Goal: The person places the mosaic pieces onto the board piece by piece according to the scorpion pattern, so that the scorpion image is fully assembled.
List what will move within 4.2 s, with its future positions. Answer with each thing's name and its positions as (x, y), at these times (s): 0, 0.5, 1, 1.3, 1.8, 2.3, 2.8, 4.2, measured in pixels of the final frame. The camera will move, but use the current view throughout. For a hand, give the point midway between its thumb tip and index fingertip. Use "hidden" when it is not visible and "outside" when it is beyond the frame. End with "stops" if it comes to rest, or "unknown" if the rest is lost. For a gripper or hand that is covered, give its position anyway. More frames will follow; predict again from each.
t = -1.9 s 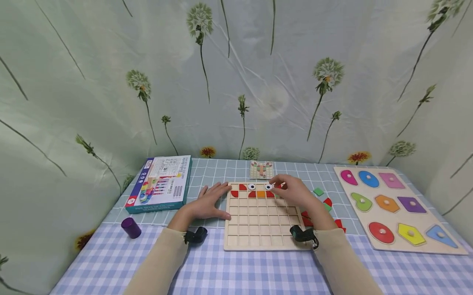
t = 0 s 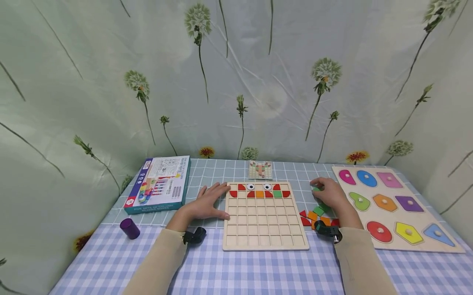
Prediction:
green square tile: (316, 190) (314, 190) (305, 182) (296, 179) (284, 182) (273, 185) (263, 187) (241, 193)
right hand: (311, 190) (308, 189) (300, 181) (293, 179) (280, 182) (271, 186) (259, 188) (238, 194)

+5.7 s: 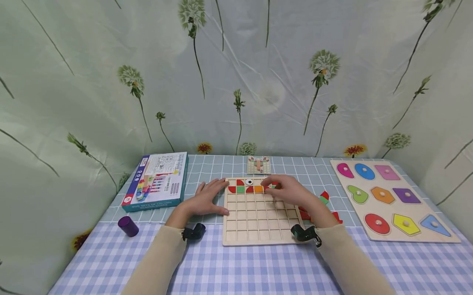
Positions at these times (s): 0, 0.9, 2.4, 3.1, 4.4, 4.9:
green square tile: (317, 205) (317, 205) (307, 196) (300, 189) (256, 196) (254, 197)
right hand: (261, 189) (301, 196) (304, 199) (299, 186) (254, 197) (252, 198)

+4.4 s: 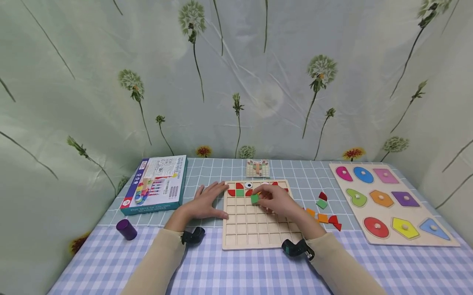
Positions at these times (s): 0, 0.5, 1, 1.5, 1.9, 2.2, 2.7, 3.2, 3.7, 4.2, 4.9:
right hand: (253, 199) (251, 200) (250, 202) (250, 205) (250, 208) (251, 207) (257, 204) (281, 196) (297, 202) (305, 212) (307, 213)

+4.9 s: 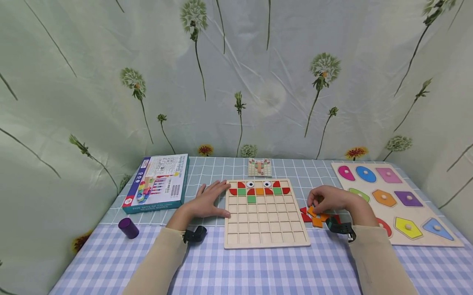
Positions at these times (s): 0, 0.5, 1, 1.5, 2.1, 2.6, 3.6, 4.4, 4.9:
orange square tile: (312, 211) (312, 211) (304, 188) (284, 185) (269, 195) (266, 197) (262, 199) stops
right hand: (309, 212) (311, 212) (301, 188) (282, 185) (267, 197) (265, 199) (264, 201) (274, 202) (295, 202)

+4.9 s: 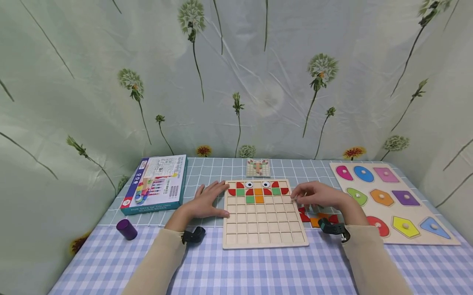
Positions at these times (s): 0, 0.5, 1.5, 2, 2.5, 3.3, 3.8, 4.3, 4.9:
green square tile: hidden hidden (322, 202) (320, 202) (311, 198) (297, 191) (289, 193) (283, 195) (277, 197)
right hand: (293, 202) (306, 198) (319, 206) (317, 206) (309, 200) (294, 193) (287, 195) (280, 198) (275, 198)

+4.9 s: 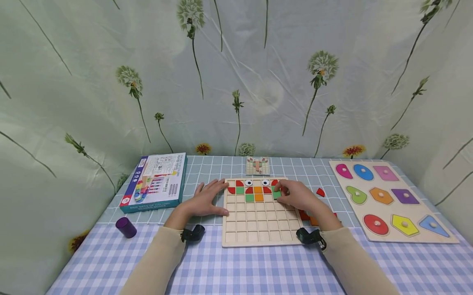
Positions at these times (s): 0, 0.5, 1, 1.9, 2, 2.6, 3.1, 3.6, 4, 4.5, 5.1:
orange square tile: (323, 215) (323, 215) (323, 215) (323, 215) (323, 215) (323, 215) (319, 211) (315, 208) stops
right hand: (274, 197) (270, 200) (268, 202) (286, 195) (292, 196) (318, 211) (316, 210) stops

